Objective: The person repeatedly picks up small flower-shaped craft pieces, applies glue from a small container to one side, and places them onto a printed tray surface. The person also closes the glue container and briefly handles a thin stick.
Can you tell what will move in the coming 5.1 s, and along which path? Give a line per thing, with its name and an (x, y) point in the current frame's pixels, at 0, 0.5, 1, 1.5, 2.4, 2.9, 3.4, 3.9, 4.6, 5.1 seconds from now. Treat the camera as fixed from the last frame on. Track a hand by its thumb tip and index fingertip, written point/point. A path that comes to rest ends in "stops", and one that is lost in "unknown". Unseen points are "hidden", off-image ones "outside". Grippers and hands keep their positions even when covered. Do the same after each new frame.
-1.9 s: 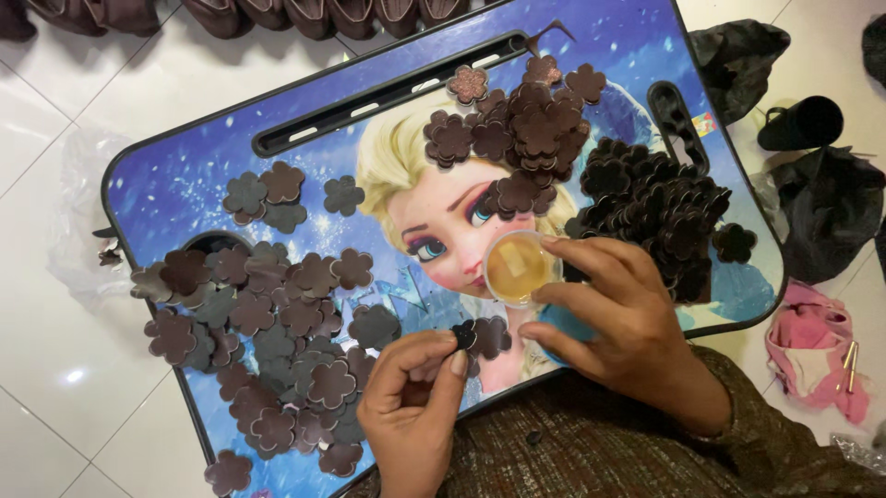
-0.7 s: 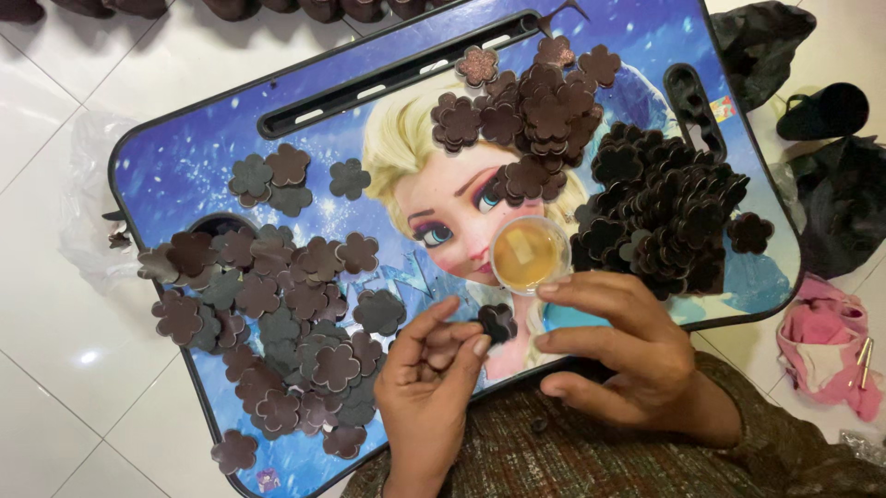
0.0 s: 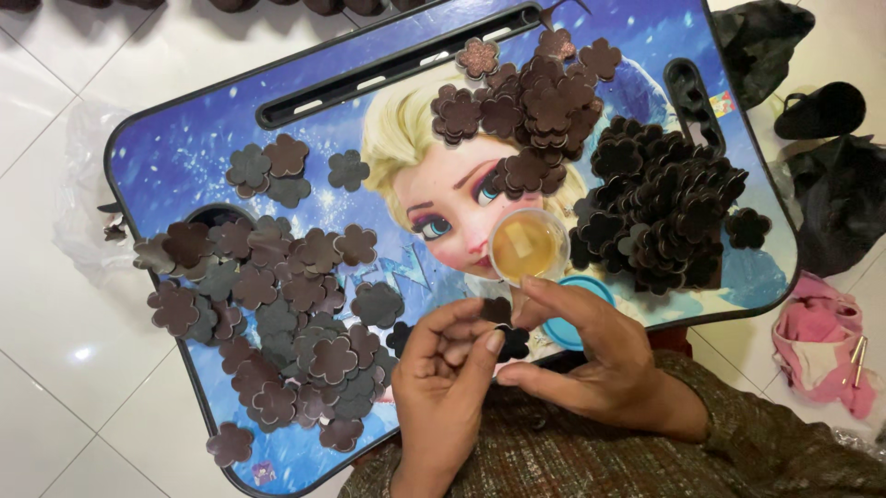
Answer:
small black flower piece with white back: (509, 342) (508, 355) (487, 361) (461, 343) (478, 344) (491, 362) (488, 342) (497, 363) (482, 347) (481, 350)
left hand: (491, 339)/(475, 300) (505, 378)/(468, 302) (486, 383)/(425, 302) (455, 351)/(443, 319) (482, 355)/(472, 319) (494, 360)/(471, 318) (495, 371)/(472, 334) (485, 366)/(478, 324) (468, 352)/(452, 319) (466, 351)/(448, 313)
right hand: (509, 373)/(532, 280) (522, 357)/(521, 269) (504, 350)/(494, 261) (503, 354)/(504, 249) (504, 351)/(500, 248) (506, 360)/(507, 255) (508, 357)/(515, 251) (519, 356)/(517, 250) (530, 350)/(503, 346) (524, 349)/(495, 342)

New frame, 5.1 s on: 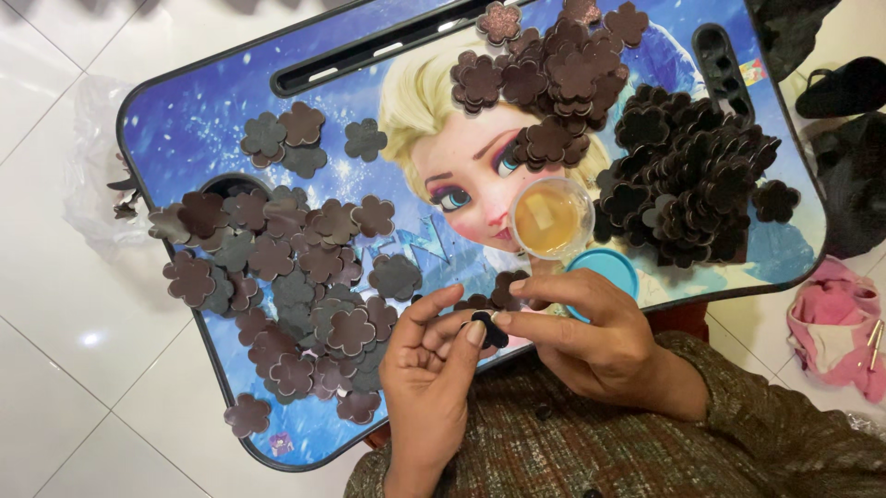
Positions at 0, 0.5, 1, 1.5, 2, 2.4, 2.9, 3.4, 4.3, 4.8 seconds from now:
small black flower piece with white back: (489, 329) (480, 327) (468, 323) (438, 314) (447, 307) (439, 320) (483, 274) stops
small black flower piece with white back: (414, 304) (414, 304) (414, 304) (414, 304) (414, 304) (414, 304) (414, 304) (421, 312) (500, 322) (501, 314)
left hand: (474, 330)/(457, 292) (467, 327)/(447, 286) (479, 333)/(444, 285) (448, 313)/(406, 277) (461, 315)/(410, 270) (459, 317)/(398, 276) (386, 286)/(355, 250) (429, 320)/(409, 293) (478, 322)/(474, 291) (491, 322)/(452, 267)
right hand: (533, 328)/(505, 319) (573, 314)/(548, 298) (562, 313)/(543, 296) (553, 315)/(531, 299) unknown

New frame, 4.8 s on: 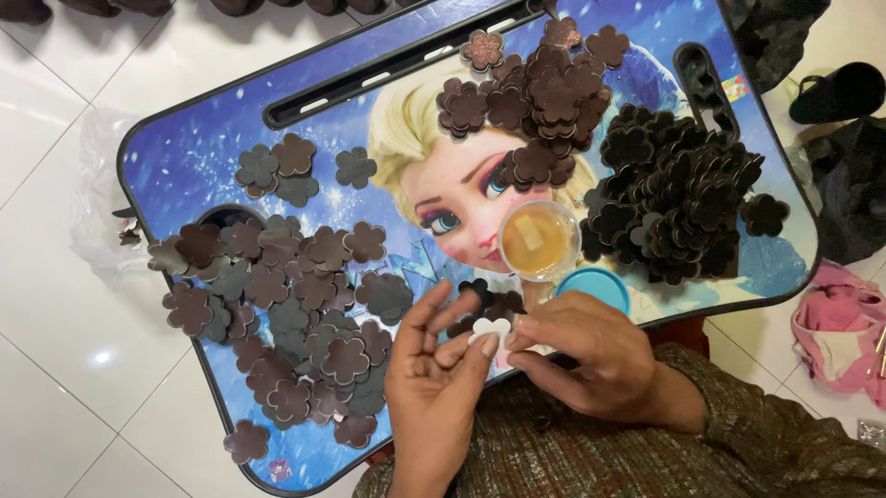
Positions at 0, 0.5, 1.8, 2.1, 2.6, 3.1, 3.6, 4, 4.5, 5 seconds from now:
small black flower piece with white back: (491, 335) (476, 335) (464, 326) (469, 319) (500, 326) (507, 333) (499, 329) (513, 348) (527, 334) (515, 342)
left hand: (485, 341)/(445, 287) (463, 340)/(439, 299) (458, 336)/(451, 313) (458, 333)/(449, 304) (477, 340)/(462, 296) (485, 345)/(464, 294) (477, 338)/(453, 291) (495, 343)/(478, 293) (407, 347)/(392, 321) (354, 365)/(341, 362)
right hand: (514, 358)/(523, 316) (541, 287)/(548, 238) (546, 335)/(560, 275) (544, 338)/(559, 287) (547, 361)/(523, 339) (544, 344)/(513, 327) (562, 364)/(537, 360) (533, 345)/(544, 322) (552, 335)/(565, 295) (543, 343)/(548, 291)

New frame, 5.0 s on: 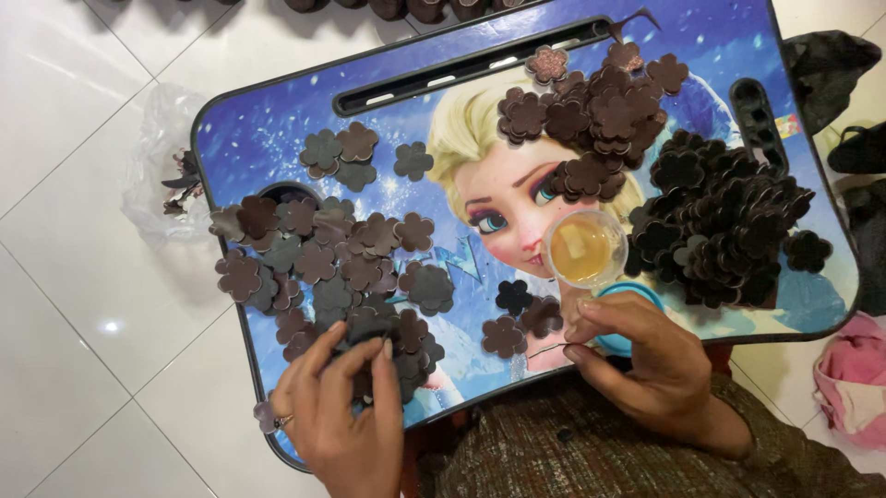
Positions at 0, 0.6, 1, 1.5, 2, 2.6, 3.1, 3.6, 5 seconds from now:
small black flower piece with white back: (548, 349) (558, 355) (549, 365) (543, 371) (534, 369) (532, 368) (530, 365) (529, 363) (538, 358)
brown flower piece: hidden (384, 330) (433, 340) (527, 360) (533, 368) (531, 368) (529, 367) (529, 365) (538, 360)
left hand: (384, 354)/(373, 349) (368, 334)/(358, 334) (418, 337)/(412, 323) (488, 340)/(494, 298) (501, 344)/(502, 299) (504, 348)/(502, 301) (529, 367)/(498, 297) (525, 360)/(488, 290) (521, 363)/(467, 292)
right hand: (572, 355)/(586, 302) (585, 360)/(588, 291) (578, 366)/(575, 291) (563, 364)/(551, 270) (553, 366)/(546, 272) (551, 364)/(548, 270) (550, 365)/(548, 270) (550, 372)/(547, 274) (556, 352)/(557, 262)

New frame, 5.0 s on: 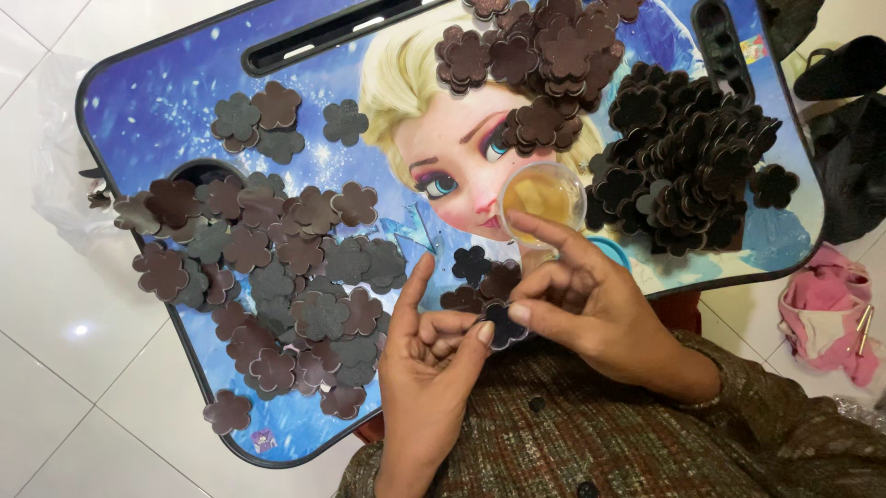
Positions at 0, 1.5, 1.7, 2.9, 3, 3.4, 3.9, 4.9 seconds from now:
small black flower piece with white back: (471, 263) (471, 263) (471, 263) (471, 263) (471, 263) (469, 265) (468, 268) (445, 274)
small black flower piece with white back: (503, 324) (527, 329) (534, 313) (723, 168) hidden hidden hidden hidden
brown flower piece: (503, 325) (527, 331) (534, 314) (723, 169) hidden hidden hidden hidden
left hand: (485, 330)/(425, 261) (504, 351)/(408, 253) (511, 323)/(428, 237) (428, 295)/(419, 271) (459, 291)/(453, 266) (464, 290)/(461, 248) (455, 293)/(451, 276) (431, 290)/(388, 241)
right hand: (520, 316)/(515, 221) (551, 336)/(554, 230) (570, 314)/(578, 209) (709, 181)/(833, 79) (705, 176)/(805, 99) (528, 280)/(543, 210) (512, 286)/(535, 212) (536, 316)/(552, 254)

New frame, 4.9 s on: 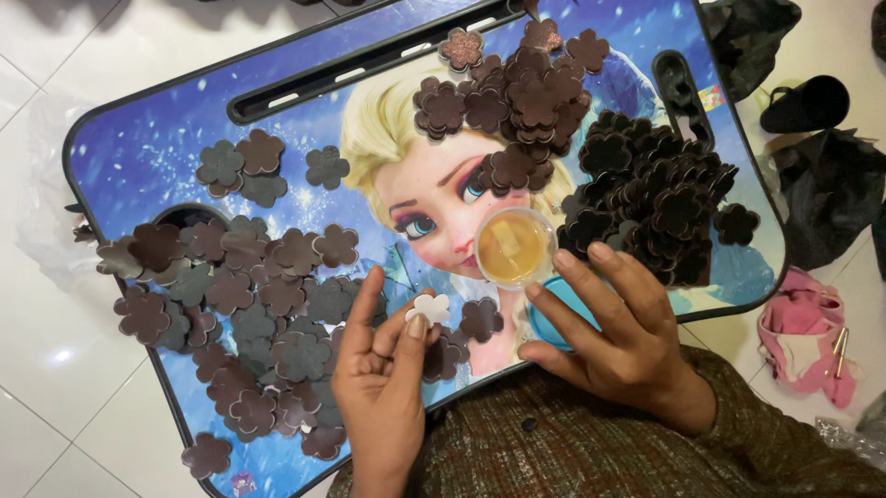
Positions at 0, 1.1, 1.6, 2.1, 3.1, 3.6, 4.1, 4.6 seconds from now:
small black flower piece with white back: (429, 310) (483, 332) (481, 336) (488, 352) (476, 344) (475, 347) (489, 353) (491, 355)
brown flower piece: hidden hidden hidden hidden hidden hidden (393, 314) (460, 327)
left hand: (416, 324)/(375, 274) (457, 340)/(405, 276) (455, 340)/(401, 279) (468, 342)/(428, 277) (370, 341)/(345, 317) (341, 345)/(316, 327) (341, 339)/(386, 294) (434, 336)/(453, 306)
right hand: (520, 349)/(534, 289) (519, 347)/(486, 329) (554, 333)/(534, 311) (517, 354)/(515, 330) (509, 335)/(515, 278) (509, 341)/(518, 283) (520, 348)/(530, 274) (521, 350)/(517, 258)

